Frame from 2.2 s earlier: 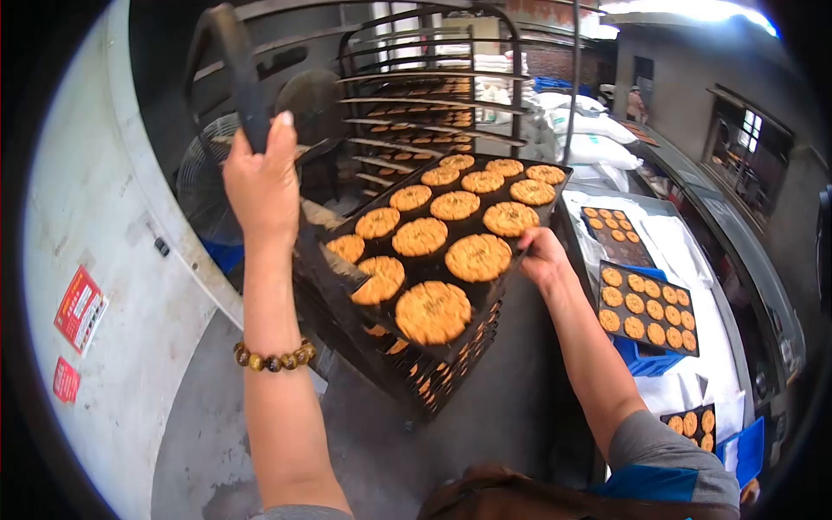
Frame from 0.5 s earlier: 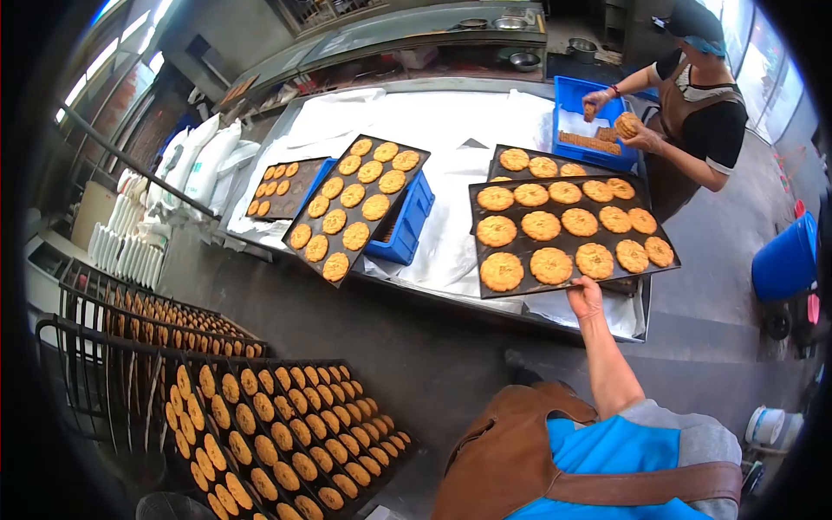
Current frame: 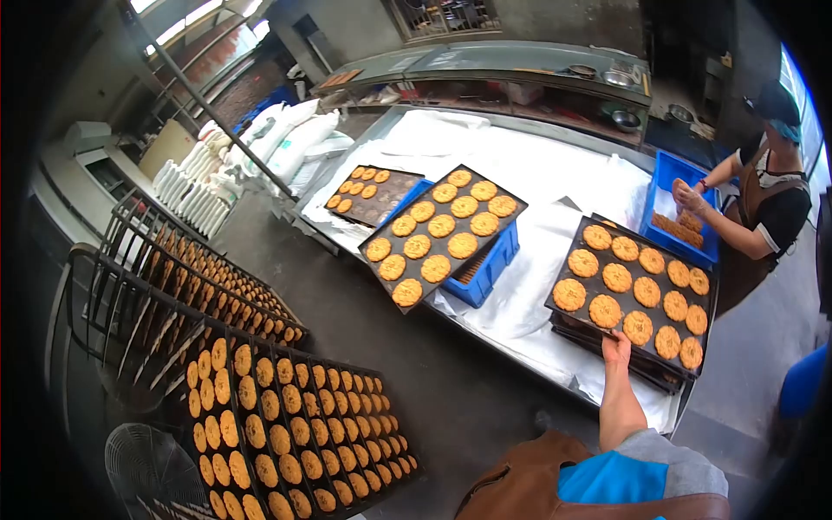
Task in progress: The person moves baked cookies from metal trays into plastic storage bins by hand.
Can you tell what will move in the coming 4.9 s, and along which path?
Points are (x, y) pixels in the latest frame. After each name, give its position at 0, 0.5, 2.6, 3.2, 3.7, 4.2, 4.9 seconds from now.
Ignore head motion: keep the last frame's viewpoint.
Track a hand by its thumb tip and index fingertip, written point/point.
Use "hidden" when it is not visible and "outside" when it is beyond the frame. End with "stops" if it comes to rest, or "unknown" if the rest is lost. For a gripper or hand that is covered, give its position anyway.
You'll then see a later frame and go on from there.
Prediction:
black metal tray of cookies: (218, 429) (218, 429) hidden hidden (581, 388) (388, 404) (388, 404)
black metal tray of cookies: hidden hidden (198, 442) (198, 442) (198, 442) (198, 442) (193, 462)

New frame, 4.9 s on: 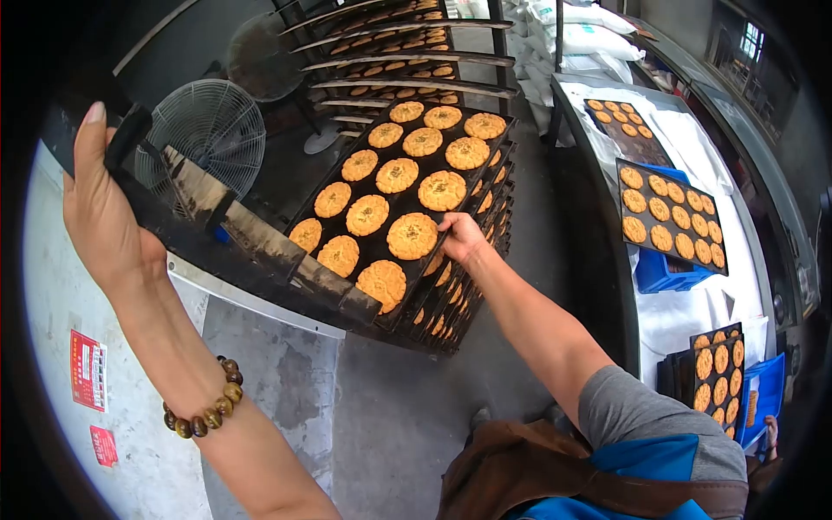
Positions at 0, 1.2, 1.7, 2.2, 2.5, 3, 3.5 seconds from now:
black metal tray of cookies: (390, 198) (480, 195) (635, 340) (680, 395) (693, 413) (599, 302) (599, 302)
black metal tray of cookies: hidden (345, 160) (345, 160) (345, 160) (345, 160) (345, 160) (324, 164)
left hand: (103, 112)/(114, 126) (143, 115)/(142, 118) unknown
right hand: (440, 224)/(427, 214) (543, 323)/(560, 323) unknown

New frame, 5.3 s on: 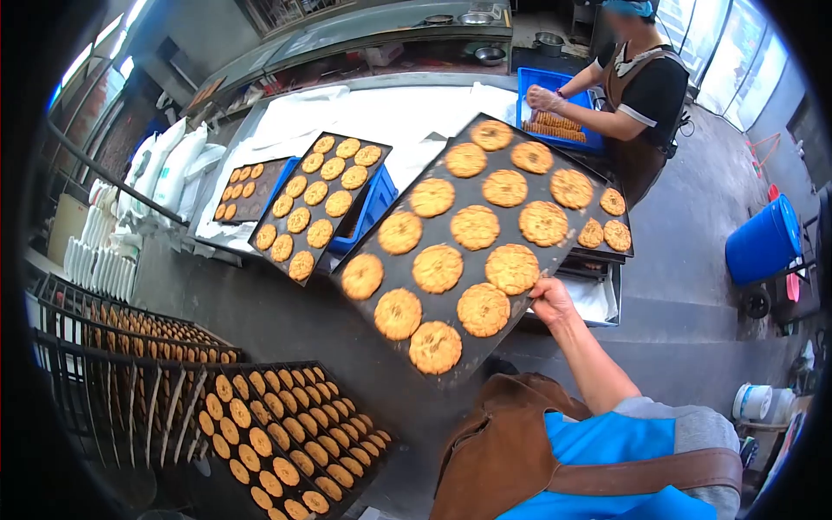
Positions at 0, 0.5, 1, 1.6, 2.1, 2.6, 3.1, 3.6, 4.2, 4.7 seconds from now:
black metal tray of cookies: hidden hidden (522, 196) (549, 171) stops
tall black metal tray rack: (260, 435) (260, 435) (260, 435) (244, 480) (231, 477) (217, 449) (212, 449) (218, 465) (184, 441) (232, 450)

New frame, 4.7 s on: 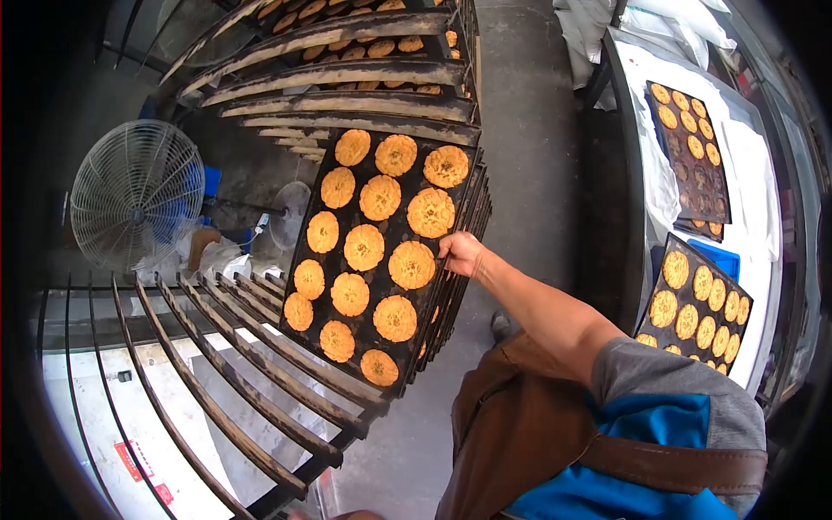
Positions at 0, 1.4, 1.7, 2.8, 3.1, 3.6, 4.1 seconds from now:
black metal tray of cookies: (370, 250) (439, 262) (430, 252) (428, 200) (428, 200) (428, 200) hidden
black metal tray of cookies: (699, 309) (699, 309) (699, 309) (699, 309) (676, 329) (681, 328) (684, 318)
left hand: outside/(292, 519) (372, 395)/(388, 387) (372, 384)/(389, 372) (567, 307)/(558, 300) (637, 278)/(626, 280) (651, 236)/(636, 250) (657, 227)/(647, 231)
right hand: (439, 251)/(438, 244) (521, 309)/(512, 283) (509, 286)/(511, 269) (692, 334)/(687, 330) (683, 404)/(676, 404) (682, 397)/(680, 394) (672, 398)/(674, 390)

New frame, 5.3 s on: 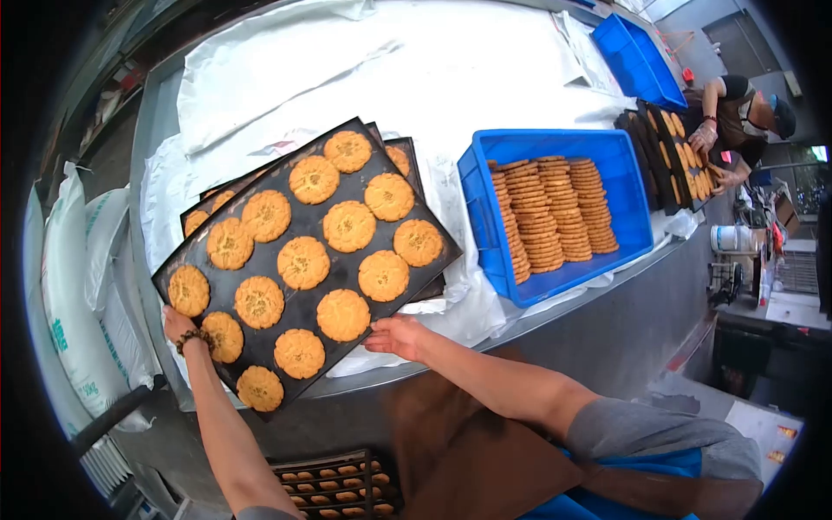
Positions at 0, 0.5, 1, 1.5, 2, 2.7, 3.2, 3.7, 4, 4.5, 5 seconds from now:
black metal tray of cookies: (304, 260) (322, 237) stops
stack of four round cookies: (383, 276) (383, 276) (383, 276) (361, 275) (412, 257) (405, 213) (401, 236) (357, 224) (345, 245) (466, 230) (547, 264)
stack of three round cookies: (299, 352) (299, 352) (299, 352) (272, 302) (323, 290) (339, 277) (319, 237) (316, 239) (316, 256) (290, 295) (532, 212)
left hand: (163, 305)/(176, 307) (185, 220)/(183, 227) (259, 286)/(248, 264) (270, 318)/(260, 282) (321, 305)/(310, 281) (336, 285)/(321, 258) (319, 249)/(301, 205) (316, 251)/(298, 216) (322, 274)/(303, 253) (292, 307)/(269, 293) (530, 228)/(524, 204)
right hand: (374, 325)/(371, 324) (361, 312)/(354, 320) (346, 307)/(345, 312) (361, 286)/(367, 260) (409, 270)/(421, 247) (404, 225)/(401, 193) (403, 246)/(413, 213) (354, 229)/(371, 196) (358, 266)/(356, 231) (473, 259)/(480, 211) (555, 277)/(543, 252)

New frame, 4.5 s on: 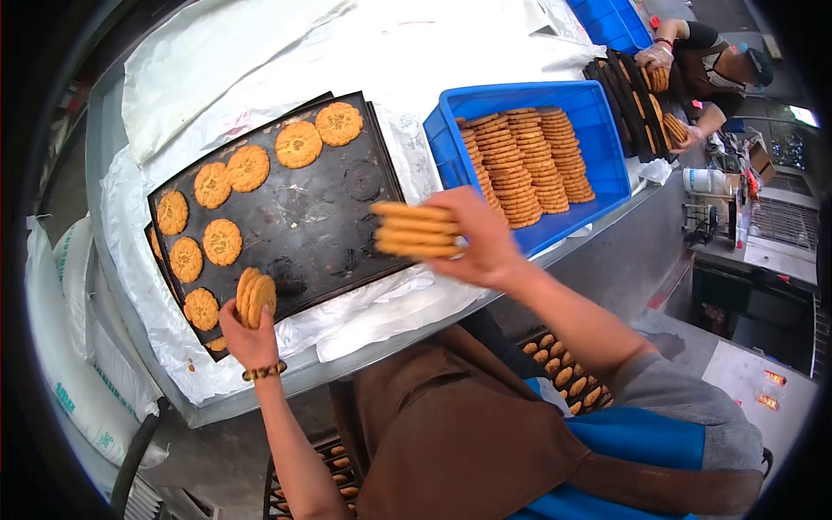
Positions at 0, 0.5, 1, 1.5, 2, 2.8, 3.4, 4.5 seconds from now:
stack of four round cookies: (416, 230) (511, 230) (538, 229) (537, 232) (514, 235) (510, 233) stops
stack of three round cookies: (256, 299) (461, 202) (506, 204) (499, 218) (491, 215) (516, 206) (513, 209) (502, 213)
small stack of round cookies: (202, 308) (202, 308) (202, 308) (202, 308) (202, 308) (196, 284) (199, 283) (252, 173)
left hand: (261, 309)/(236, 302) (491, 210)/(482, 188) (525, 214)/(524, 189) (519, 229)/(510, 203) (353, 253)/(338, 235) (196, 294)/(182, 273) (196, 293)/(183, 272) (254, 180)/(242, 133)
right hand: (428, 255)/(431, 206) (523, 242)/(509, 216) (532, 189)/(517, 195) (519, 191)/(503, 198) (508, 195)/(499, 196) (510, 193)/(506, 196) stops

